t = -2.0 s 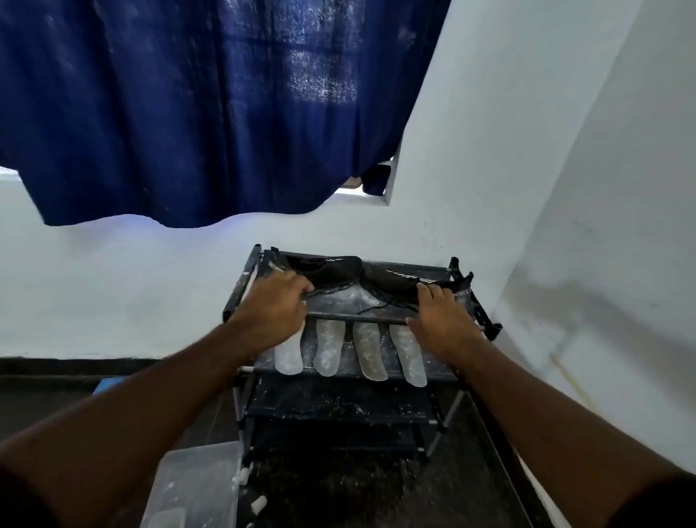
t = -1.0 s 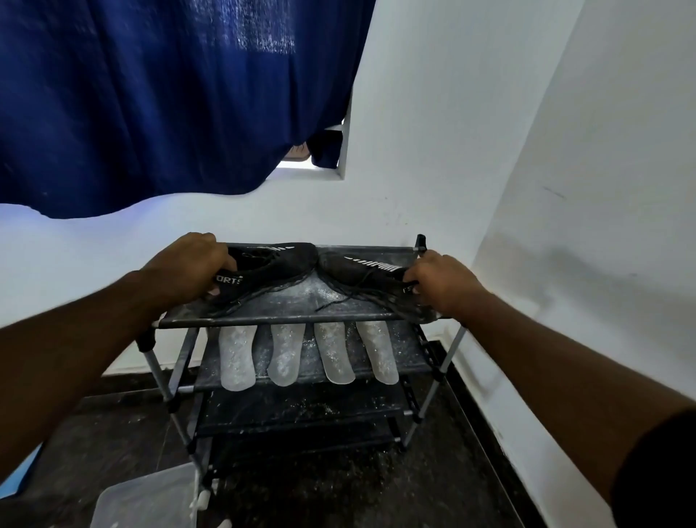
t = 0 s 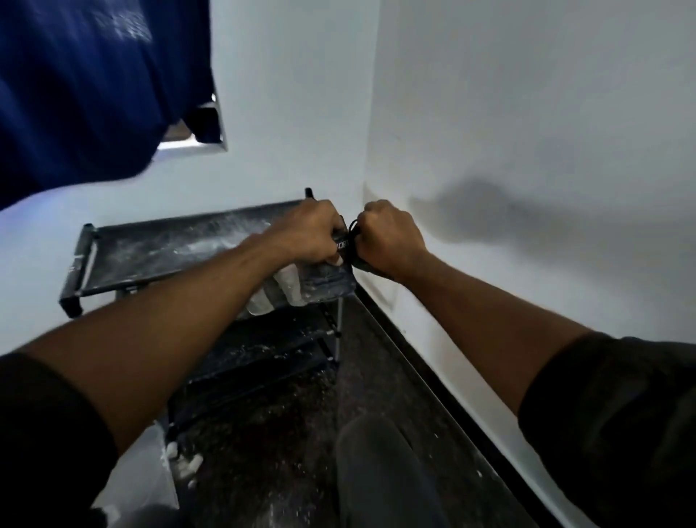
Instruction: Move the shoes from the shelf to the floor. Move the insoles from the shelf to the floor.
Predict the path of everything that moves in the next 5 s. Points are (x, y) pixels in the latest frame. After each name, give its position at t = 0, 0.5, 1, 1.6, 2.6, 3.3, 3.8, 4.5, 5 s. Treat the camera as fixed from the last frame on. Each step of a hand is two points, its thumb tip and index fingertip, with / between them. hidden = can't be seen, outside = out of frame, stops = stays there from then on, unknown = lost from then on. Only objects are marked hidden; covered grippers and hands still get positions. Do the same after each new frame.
black shoe with white stripes: (329, 272) (360, 353) (364, 362) (359, 382) (340, 402) stops
black shoe with white stripes: (357, 248) (390, 337) (388, 363) (387, 383) (356, 400) stops
powdery grey insole: (168, 315) (168, 315) (168, 315) (168, 315) (168, 315) (168, 315) (167, 311) (171, 343) (179, 419)
powdery grey insole: (211, 303) (211, 303) (211, 303) (211, 303) (211, 303) (211, 303) (209, 303) (209, 320) (225, 387)
left hand: (340, 266)/(337, 249) (374, 356)/(372, 337) (364, 378)/(369, 379) (369, 416)/(364, 413) (225, 350)/(218, 350) (150, 328)/(147, 334) (150, 323)/(141, 329) (164, 362)/(155, 371) (166, 443)/(166, 444)
right hand: (364, 241)/(371, 236) (398, 330)/(399, 325) (393, 368)/(391, 366) (376, 408)/(376, 408) (247, 330)/(253, 338) (223, 307)/(232, 306) (229, 303)/(231, 303) (234, 329)/(234, 328) (250, 396)/(251, 395)

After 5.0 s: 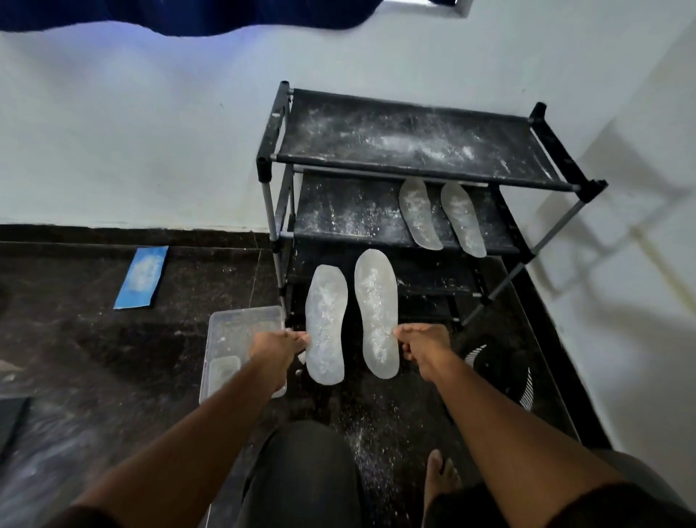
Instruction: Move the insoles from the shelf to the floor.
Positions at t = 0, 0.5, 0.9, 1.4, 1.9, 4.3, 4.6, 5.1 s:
powdery grey insole: (325, 324) (330, 353) (325, 367) stops
powdery grey insole: (377, 314) (368, 355) (360, 367) stops
powdery grey insole: (419, 214) (419, 214) (419, 214) (419, 214) (419, 214) (421, 290) (413, 333) (388, 360)
powdery grey insole: (463, 219) (463, 219) (463, 219) (463, 219) (463, 219) (481, 283) (468, 333) (426, 362)
left hand: (306, 340)/(304, 340) (318, 364)/(317, 365) (317, 378)/(317, 375) (315, 384)/(313, 384) (346, 308)/(348, 311) (410, 295)/(406, 299) (401, 338)/(398, 344) (377, 363)/(379, 364)
right hand: (394, 332)/(395, 333) (384, 367)/(383, 367) (376, 379)/(369, 377) (377, 382)/(376, 385) (390, 330)/(390, 334) (496, 285)/(503, 289) (482, 337)/(486, 344) (432, 376)/(432, 369)

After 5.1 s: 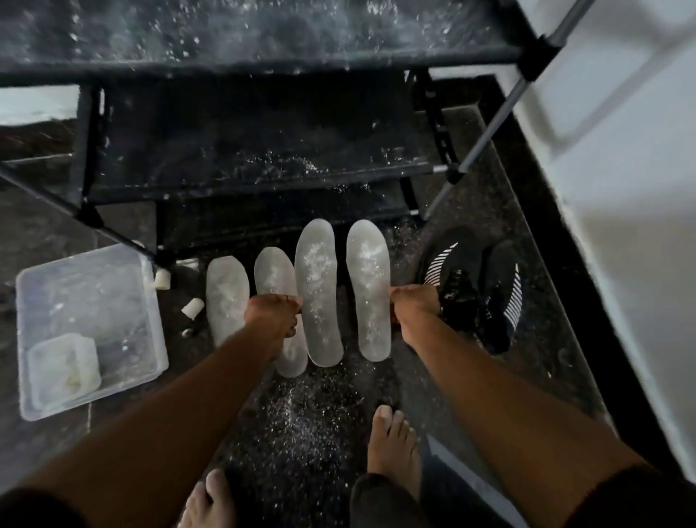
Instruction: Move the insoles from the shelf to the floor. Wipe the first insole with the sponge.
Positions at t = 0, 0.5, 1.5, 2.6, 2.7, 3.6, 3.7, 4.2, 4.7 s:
powdery grey insole: (318, 292) (337, 296) stops
small yellowish sponge piece: (73, 380) (73, 380) (73, 380) (73, 380) (73, 380) hidden hidden hidden (173, 323)
left hand: (297, 302)/(297, 306) (318, 308)/(323, 312) (241, 276)/(244, 288) (80, 400)/(94, 386) (56, 409)/(72, 393) (29, 417)/(35, 408) (32, 420)/(39, 408) (22, 423)/(37, 405) (146, 360)/(150, 361)
right hand: (380, 306)/(381, 295) (400, 296)/(408, 297) (326, 255)/(329, 265) (173, 320)/(187, 328) (145, 337)/(159, 343) (56, 377)/(59, 377) (60, 379)/(63, 379) (42, 377)/(48, 376) (176, 328)/(171, 339)

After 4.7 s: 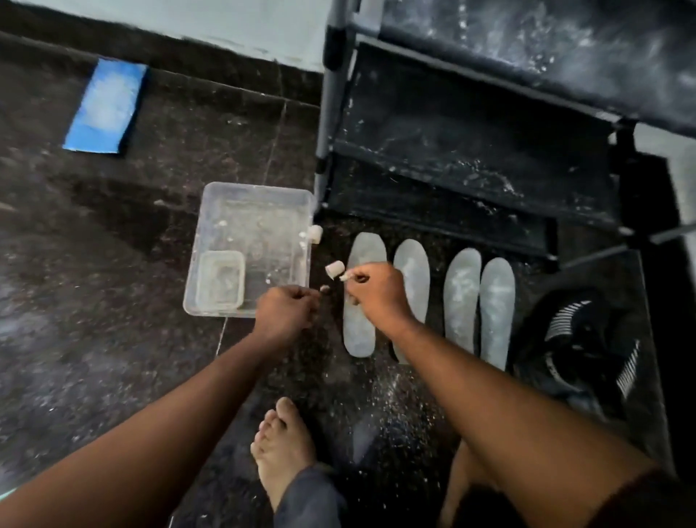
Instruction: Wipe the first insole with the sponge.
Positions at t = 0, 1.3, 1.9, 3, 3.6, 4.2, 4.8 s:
powdery grey insole: (360, 299) (365, 295) (392, 284) (677, 263) (665, 180) (601, 166) (611, 161)
small yellowish sponge piece: (347, 278) (384, 306) (424, 298) outside outside outside outside
left hand: (314, 301)/(320, 304) (349, 296)/(353, 295) (359, 278)/(369, 283) (624, 149)/outside (585, 96)/(674, 163) (521, 104)/(600, 143) (536, 136)/(620, 146)
right hand: (350, 283)/(347, 292) (377, 302)/(379, 300) (408, 290)/(410, 290) outside outside outside (695, 299)/(688, 260)

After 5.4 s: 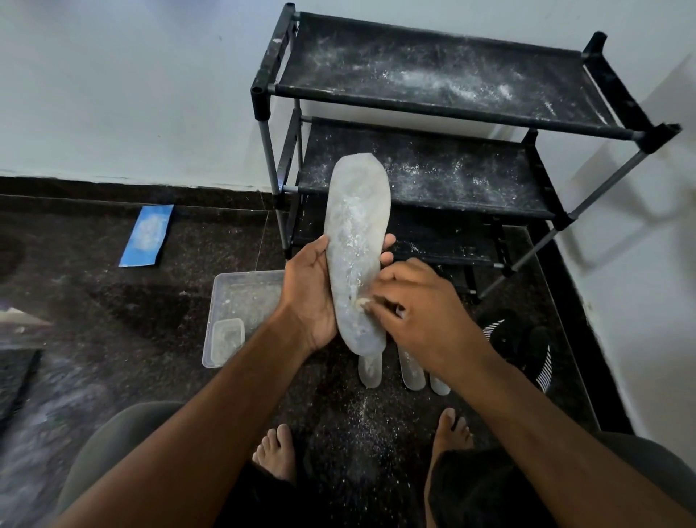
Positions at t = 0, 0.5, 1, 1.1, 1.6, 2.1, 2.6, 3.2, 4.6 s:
powdery grey insole: (357, 253) (361, 254) (350, 257) (353, 256) (347, 262) (359, 253) (368, 244) (340, 238) (353, 236)
small yellowish sponge piece: (362, 303) (336, 317) (342, 329) (345, 309) (333, 330) (331, 310) (338, 292) (322, 338) (340, 302)
left hand: (330, 243)/(374, 240) (337, 238)/(386, 241) (331, 242)/(378, 242) (332, 243)/(381, 242) (328, 244)/(376, 242) (334, 229)/(392, 249) (338, 223)/(396, 250) (311, 215)/(378, 232) (316, 217)/(381, 239)
right hand: (365, 306)/(361, 294) (340, 323)/(332, 318) (348, 333)/(337, 326) (350, 315)/(341, 307) (338, 337)/(326, 323) (340, 305)/(333, 296) (364, 293)/(350, 290) (334, 342)/(321, 337) (354, 307)/(343, 299)

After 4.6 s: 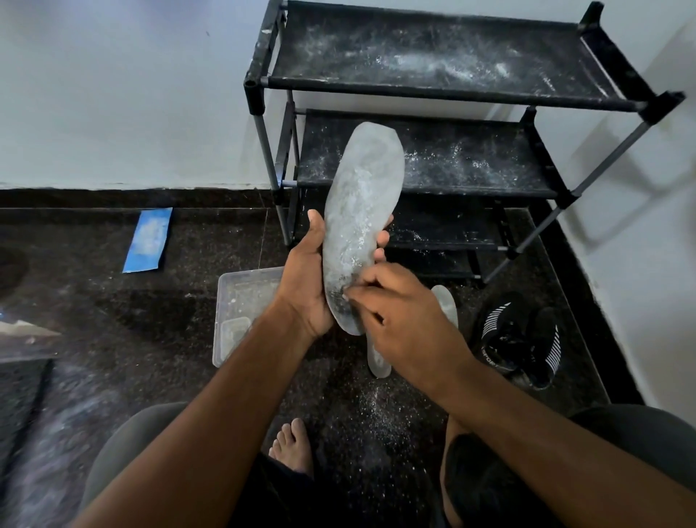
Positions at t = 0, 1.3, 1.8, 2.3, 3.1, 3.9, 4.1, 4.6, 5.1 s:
powdery grey insole: (357, 226) (341, 220) (342, 220) (338, 215) (353, 230) (350, 243) (358, 245) (363, 249) (372, 249)
small yellowish sponge piece: (348, 294) (328, 323) (343, 309) (350, 304) (350, 296) (365, 275) (358, 276) (348, 290) (352, 274)
left hand: (319, 210)/(385, 228) (301, 207)/(373, 217) (305, 208)/(374, 216) (303, 208)/(371, 211) (316, 210)/(385, 225) (314, 217)/(373, 225) (321, 223)/(376, 228) (325, 223)/(380, 234) (340, 223)/(388, 238)
right hand: (362, 298)/(351, 290) (331, 325)/(327, 318) (346, 307)/(343, 304) (352, 300)/(351, 296) (356, 296)/(349, 293) (375, 285)/(361, 270) (367, 282)/(357, 267) (352, 299)/(346, 289) (356, 277)/(352, 267)

